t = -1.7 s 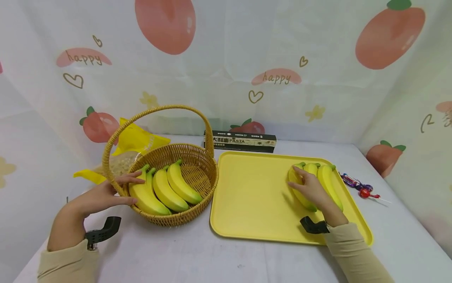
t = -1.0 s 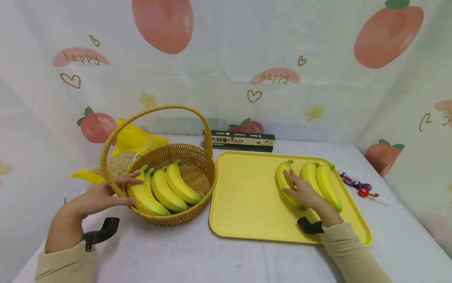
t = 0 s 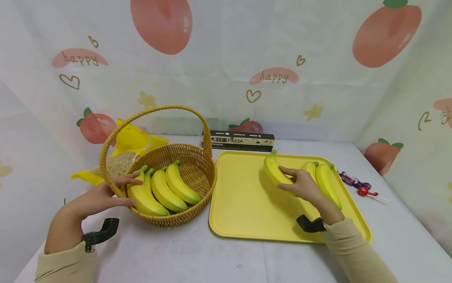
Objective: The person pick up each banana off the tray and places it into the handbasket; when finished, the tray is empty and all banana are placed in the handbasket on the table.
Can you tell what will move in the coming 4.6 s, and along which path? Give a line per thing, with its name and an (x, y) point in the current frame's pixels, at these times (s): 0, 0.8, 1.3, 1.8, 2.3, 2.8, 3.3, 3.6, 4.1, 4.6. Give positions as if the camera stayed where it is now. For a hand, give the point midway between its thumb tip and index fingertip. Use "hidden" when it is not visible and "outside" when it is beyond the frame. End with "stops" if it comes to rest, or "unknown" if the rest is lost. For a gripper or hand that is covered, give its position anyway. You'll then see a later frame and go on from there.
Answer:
yellow banana: (278, 175) (232, 171) (207, 170) (181, 168) (166, 177) (161, 184) (156, 188) stops
left hand: (136, 195) (136, 195) (136, 196) (135, 195) (136, 195) (134, 195) (136, 192) (136, 194) (133, 187) (129, 186)
right hand: (277, 177) (235, 176) (210, 175) (181, 171) (161, 176) (157, 184) (157, 190) (161, 190) (175, 181) (211, 178)

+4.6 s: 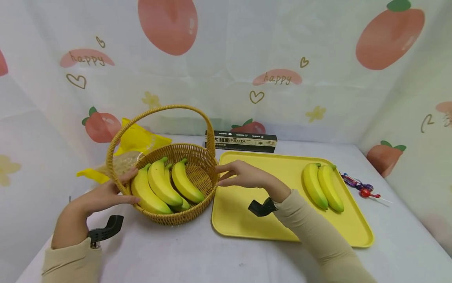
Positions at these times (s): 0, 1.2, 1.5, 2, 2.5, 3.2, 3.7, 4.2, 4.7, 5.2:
yellow banana: (312, 186) (312, 186) (311, 185) (310, 185) (306, 184) (301, 184) (290, 179) (274, 179) (246, 178) (214, 177)
right hand: (214, 177) (292, 175) (305, 173) (309, 177) (307, 180) (301, 183) (292, 183) (275, 184) (250, 185) (218, 183)

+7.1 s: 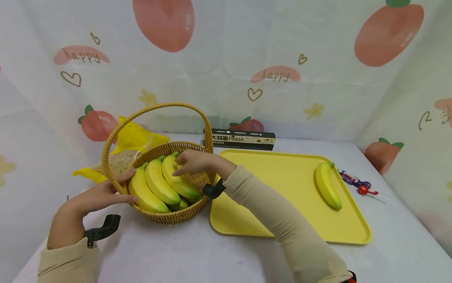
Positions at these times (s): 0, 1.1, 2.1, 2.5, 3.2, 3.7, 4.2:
right hand: (170, 171) (231, 175) (282, 178) (306, 173) (332, 173) (327, 178) (325, 182)

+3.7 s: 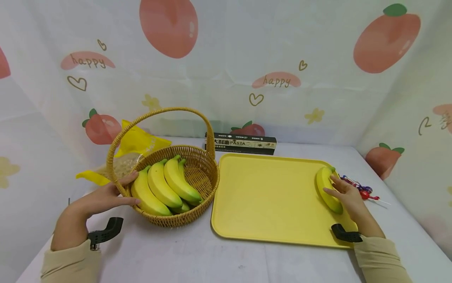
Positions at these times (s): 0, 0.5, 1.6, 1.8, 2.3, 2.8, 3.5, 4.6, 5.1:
yellow banana: (326, 189) (326, 189) (315, 184) (310, 182) (297, 178) (282, 178) (258, 178) (211, 174) (199, 170)
right hand: (327, 182) (326, 186) (316, 182) (312, 182) (299, 181) (285, 183) (261, 184) (215, 179) (197, 171)

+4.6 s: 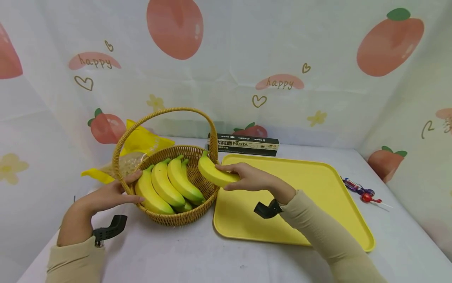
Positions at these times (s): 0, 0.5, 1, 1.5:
yellow banana: (214, 174) (202, 170) (194, 172) (196, 175)
right hand: (217, 178) (200, 171) (189, 170) (185, 173)

